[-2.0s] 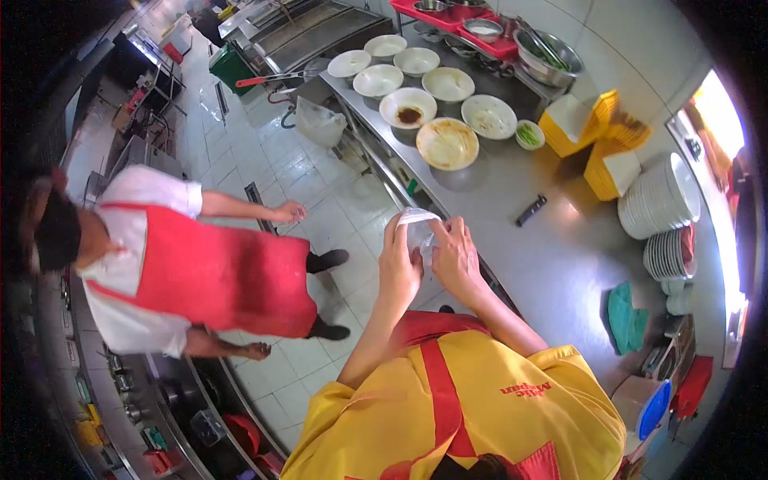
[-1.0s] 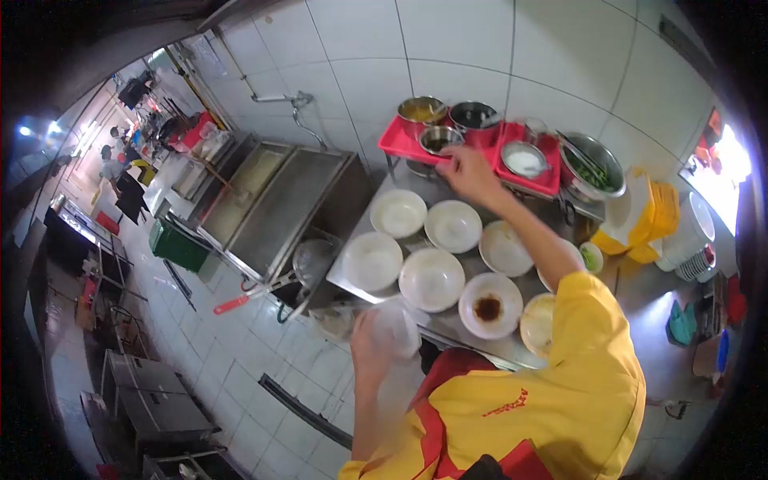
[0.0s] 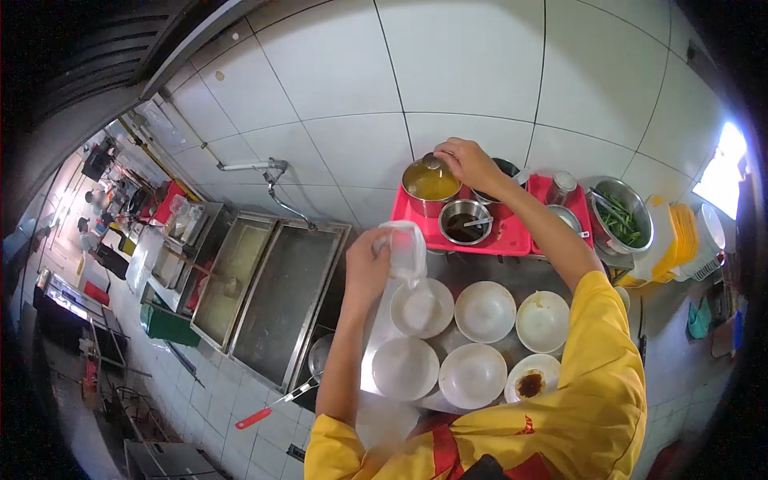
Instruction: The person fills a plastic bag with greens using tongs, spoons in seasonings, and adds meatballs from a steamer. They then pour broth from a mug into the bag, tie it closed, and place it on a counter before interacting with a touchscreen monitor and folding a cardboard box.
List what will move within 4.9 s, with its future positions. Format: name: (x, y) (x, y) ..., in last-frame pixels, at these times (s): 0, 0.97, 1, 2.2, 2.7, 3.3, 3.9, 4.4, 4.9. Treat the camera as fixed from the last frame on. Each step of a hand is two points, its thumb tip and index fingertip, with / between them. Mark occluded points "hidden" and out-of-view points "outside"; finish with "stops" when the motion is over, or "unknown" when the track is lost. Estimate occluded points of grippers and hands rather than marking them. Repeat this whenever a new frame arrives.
clear plastic bag: (406, 251) (418, 227) (417, 227) (439, 272) (450, 272) (444, 277) (486, 310) (525, 297) (540, 287)
metal oil spoon: (433, 161) (420, 195) (420, 192) hidden hidden hidden hidden hidden hidden
left hand: (383, 246)/(387, 231) (400, 215)/(398, 201) (399, 215)/(396, 202) (419, 264)/(417, 248) (434, 265)/(431, 248) (426, 272)/(422, 254) (471, 297)/(474, 278) (516, 290)/(517, 270) (530, 276)/(530, 259)
right hand: (440, 152)/(437, 151) (437, 182)/(436, 180) (442, 171)/(440, 173) (475, 216)/(477, 216) (487, 231)/(486, 230) (487, 215)/(486, 215) (577, 225)/(580, 224) (583, 226)/(580, 228) (593, 246)/(589, 244)

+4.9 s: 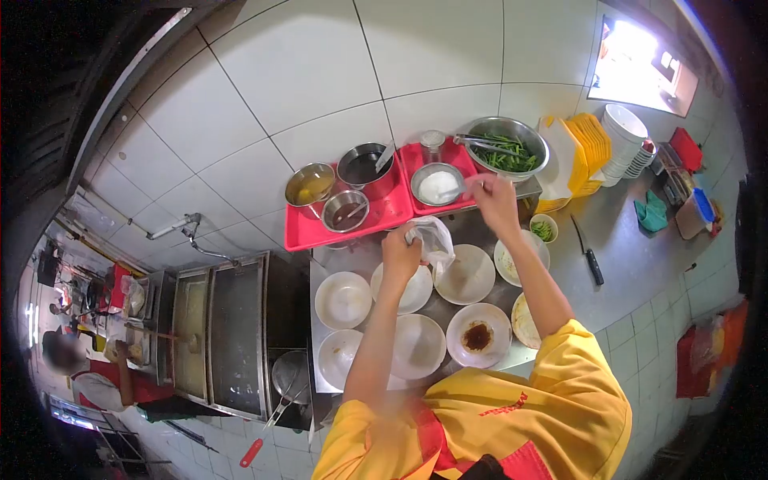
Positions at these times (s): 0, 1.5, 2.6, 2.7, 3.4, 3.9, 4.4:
clear plastic bag: (433, 242) (402, 253) (401, 286) (407, 299) (561, 350) (631, 308) (639, 285)
steel bowl of greens: (506, 149) (506, 149) (506, 149) (506, 149) (589, 200) (646, 241) (649, 237)
pepper shaker: (432, 145) (395, 212) (425, 141) (429, 148) hidden hidden hidden
left hand: (417, 237)/(414, 222) (386, 231)/(385, 213) (384, 288)/(384, 262) (388, 299)/(386, 273) (546, 343)/(549, 322) (628, 305)/(626, 290) (632, 285)/(631, 270)
right hand: (468, 185)/(465, 185) (394, 226)/(383, 215) (434, 131)/(449, 108) (479, 110)/(496, 93) (619, 211)/(615, 213) (671, 247)/(674, 246) (661, 252)/(661, 243)

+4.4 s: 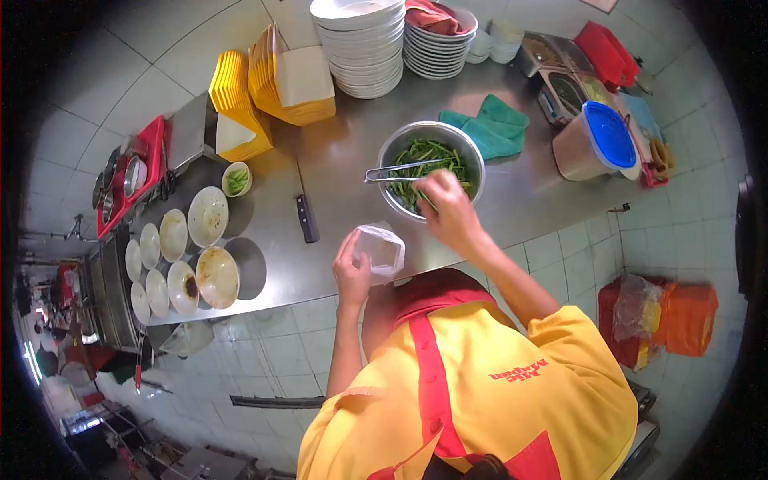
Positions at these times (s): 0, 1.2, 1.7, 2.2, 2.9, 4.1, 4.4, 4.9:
clear plastic bag: (379, 252) (369, 224) (370, 223) (370, 226) (354, 223) (356, 222) (357, 222) (362, 216)
long metal tongs: (403, 173) (508, 156) (517, 139) (428, 118) (359, 157) (362, 150) (348, 175) (366, 151)
clump of leafy greens: hidden hidden (446, 156) (366, 184) (345, 222) (362, 224) stops
left hand: (361, 250)/(358, 227) (354, 222)/(352, 199) (353, 218)/(353, 199) (356, 216)/(356, 202) (342, 234)/(330, 205) (345, 235)/(341, 231) (347, 237)/(345, 235) (337, 226)/(340, 226)
right hand: (421, 206)/(417, 192) (498, 153)/(501, 149) (519, 129)/(517, 127) (428, 122)/(426, 118) (354, 178)/(355, 170) (346, 170)/(350, 155) (342, 188)/(343, 177) (357, 168)/(362, 158)

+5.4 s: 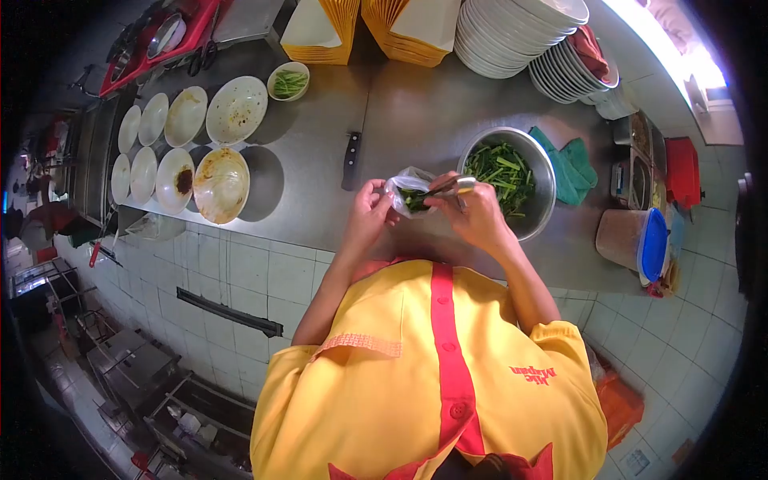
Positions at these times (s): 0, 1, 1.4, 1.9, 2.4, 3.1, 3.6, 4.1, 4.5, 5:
clear plastic bag: (410, 193) (425, 200) (428, 194) (430, 198) (428, 199) (426, 202) (427, 200) (421, 199) (420, 199) (394, 198)
long metal tongs: (446, 187) (487, 178) (480, 179) (546, 190) (513, 213) (547, 199) (537, 219) (530, 220) (530, 195) outside
clump of leafy greens: (413, 199) (429, 203) (429, 200) (434, 200) (431, 202) (428, 204) (428, 202) hidden hidden hidden
small clump of greens: hidden hidden hidden hidden hidden hidden (496, 178) (426, 200) (425, 200) hidden
left hand: (391, 189)/(391, 185) (399, 189)/(399, 182) (410, 191)/(409, 186) (417, 187)/(410, 184) (411, 187)/(407, 186) (405, 186)/(409, 185) (406, 181)/(410, 180) (396, 180)/(399, 177) (396, 179)/(399, 177) (373, 194)/(374, 189)
right hand: (437, 199)/(438, 189) (457, 189)/(461, 185) (466, 187)/(474, 181) (551, 184)/(562, 184) (518, 203)/(522, 204) (537, 191)/(549, 177) (529, 206)/(537, 194) (514, 213)/(529, 198) (526, 190)/(542, 186) (541, 200)/(549, 190)

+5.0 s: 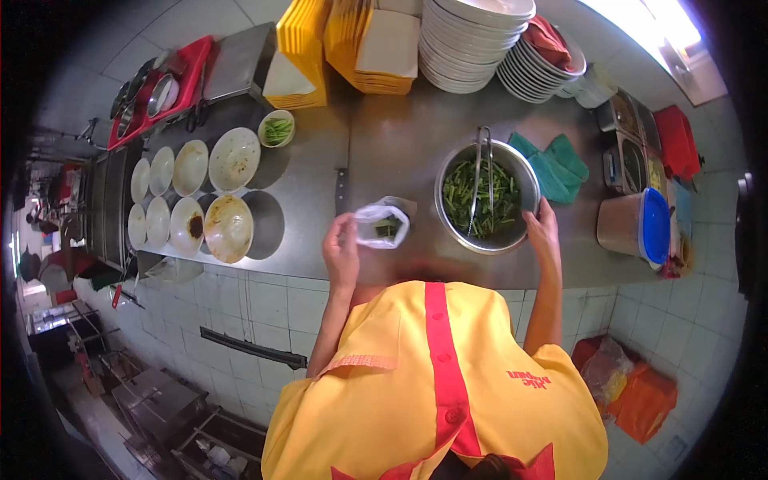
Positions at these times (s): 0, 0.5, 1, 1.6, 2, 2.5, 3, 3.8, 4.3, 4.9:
clear plastic bag: (382, 224) (386, 231) (384, 224) (450, 229) (559, 231) (611, 171) (635, 156) (603, 216) (615, 261) (644, 290)
steel bowl of greens: (486, 196) (256, 128) (218, 57) stops
small metal herb spoon: hidden hidden hidden hidden (661, 182) (616, 167) (633, 155) (633, 182) stops
white plate: hidden hidden hidden (663, 241) (663, 241) (663, 241) (663, 241) (663, 241) (653, 238) (663, 181)
left hand: (361, 223)/(363, 219) (366, 240)/(369, 234) (359, 220)/(363, 219) (448, 211)/(451, 210) (552, 212)/(551, 209) (607, 157)/(604, 156) (633, 140)/(630, 138) (602, 199)/(599, 196) (615, 246)/(612, 242) (643, 283)/(640, 279)
right hand: (527, 204)/(534, 193) (313, 125)/(314, 106) (267, 71)/(263, 76) (464, 219)/(466, 215) (663, 179)/(663, 176) (629, 179)/(625, 176) (651, 170)/(649, 170) (665, 216)/(664, 212) (662, 215)/(665, 206) (680, 218)/(678, 217)

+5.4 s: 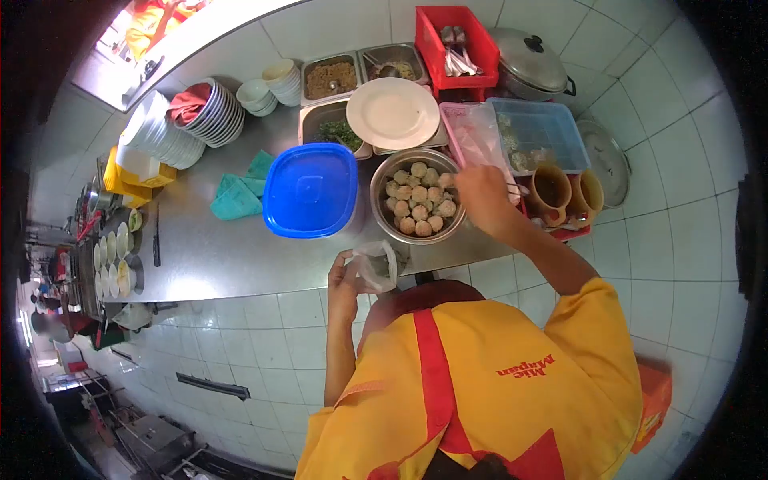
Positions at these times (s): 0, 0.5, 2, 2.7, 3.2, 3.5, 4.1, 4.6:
clear plastic bag: (376, 265) (366, 266) (423, 276) (518, 116) (496, 117) (492, 121) (489, 120) (486, 121)
short metal tongs: (482, 190) (480, 211) (553, 35) (543, 52) (531, 48) (510, 106) (523, 60) (519, 99)
metal steamer lid with black knob: (529, 59) (529, 59) (550, 46) (584, 101) stops
left hand: (356, 255)/(360, 250) (348, 259)/(352, 251) (395, 262)/(385, 256) (498, 93)/(491, 86) (479, 98)/(480, 96) (477, 103)/(477, 101) (474, 104)/(473, 101) (473, 105)/(470, 100)
right hand: (465, 190)/(464, 187) (455, 216)/(454, 213) (556, 49)/(563, 46) (555, 61)/(557, 55) (539, 48)/(541, 42) (525, 108)/(526, 102) (525, 58)/(530, 55) (525, 104)/(530, 100)

